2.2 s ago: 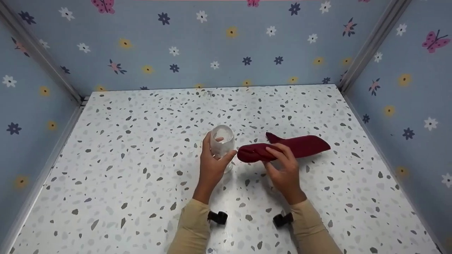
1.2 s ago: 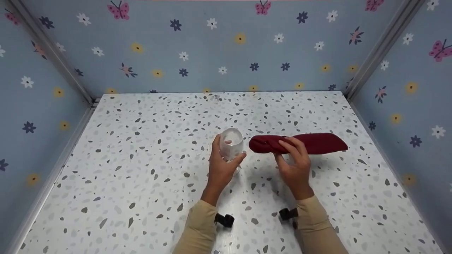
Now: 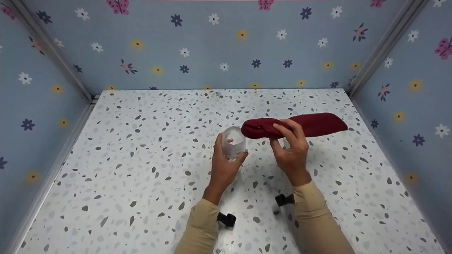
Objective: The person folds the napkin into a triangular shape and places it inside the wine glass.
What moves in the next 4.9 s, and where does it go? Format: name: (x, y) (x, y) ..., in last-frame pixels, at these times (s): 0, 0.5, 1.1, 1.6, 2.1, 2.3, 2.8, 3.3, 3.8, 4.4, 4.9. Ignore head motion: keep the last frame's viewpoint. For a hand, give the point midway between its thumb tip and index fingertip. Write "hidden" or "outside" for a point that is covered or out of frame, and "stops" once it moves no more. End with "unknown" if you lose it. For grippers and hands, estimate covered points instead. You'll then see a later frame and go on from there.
dark red cloth napkin: (295, 126) (291, 119) (292, 114) (290, 113) (288, 111) (290, 108) (289, 104) (289, 98) (288, 99) (286, 91) (279, 85)
right hand: (268, 127) (263, 123) (260, 120) (256, 120) (250, 122) (247, 122) (242, 120) (240, 122) (232, 124) stops

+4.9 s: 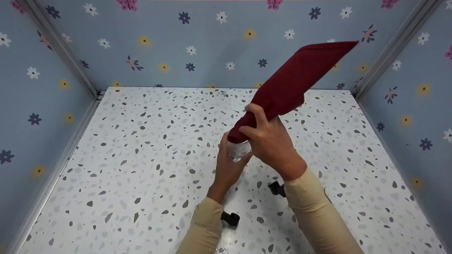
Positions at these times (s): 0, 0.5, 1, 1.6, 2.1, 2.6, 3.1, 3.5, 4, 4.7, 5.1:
dark red cloth napkin: (287, 85) (281, 83) (272, 83) (263, 88) (257, 90) (263, 94) (264, 95) (260, 97) (258, 97) (255, 99) (254, 101)
right hand: (239, 127) (237, 129) (237, 130) (236, 131) (233, 131) (232, 131) (229, 129) (229, 128) (228, 130) (230, 133) (224, 136)

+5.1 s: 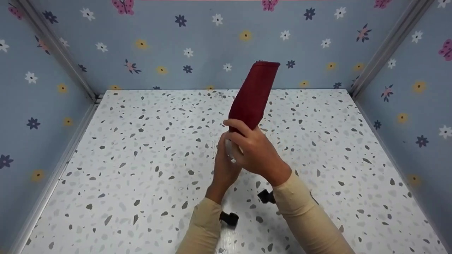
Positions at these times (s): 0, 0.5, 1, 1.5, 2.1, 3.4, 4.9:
dark red cloth napkin: (251, 101) (256, 104) (261, 109) (261, 111) (257, 114) (258, 117) (252, 124)
left hand: (235, 139) (234, 138) (235, 138) (235, 138) (234, 139) (231, 137) (225, 136)
right hand: (222, 136) (223, 136) (236, 128) (234, 127) (229, 134) stops

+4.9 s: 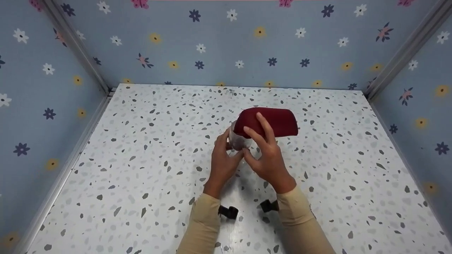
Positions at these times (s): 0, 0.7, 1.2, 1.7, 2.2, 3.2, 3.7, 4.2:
left hand: (235, 134) (232, 135) (230, 135) (230, 135) (230, 135) (217, 131) (226, 122) (242, 116)

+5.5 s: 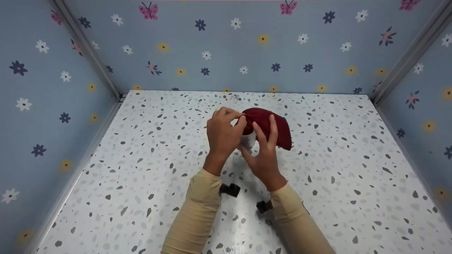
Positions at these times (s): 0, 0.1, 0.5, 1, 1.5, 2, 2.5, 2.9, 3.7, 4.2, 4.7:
dark red cloth napkin: (264, 126) (264, 125) (262, 122) (262, 122) (259, 113) (255, 110) (253, 108) (253, 108) (244, 106) (244, 105) (236, 106)
left hand: (239, 112) (238, 113) (233, 110) (244, 108) (238, 104) (229, 100) (226, 106) (228, 106) (223, 109) (228, 109) (226, 111)

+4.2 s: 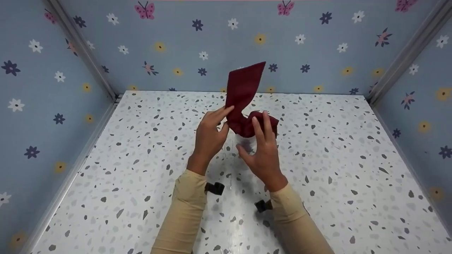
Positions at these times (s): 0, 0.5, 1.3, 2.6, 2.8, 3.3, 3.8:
dark red cloth napkin: (242, 106) (233, 106) (232, 108) (232, 119) (235, 122) (236, 124) (234, 126)
left hand: (225, 110) (223, 112) (221, 112) (217, 116) (216, 117) (216, 118) (212, 127)

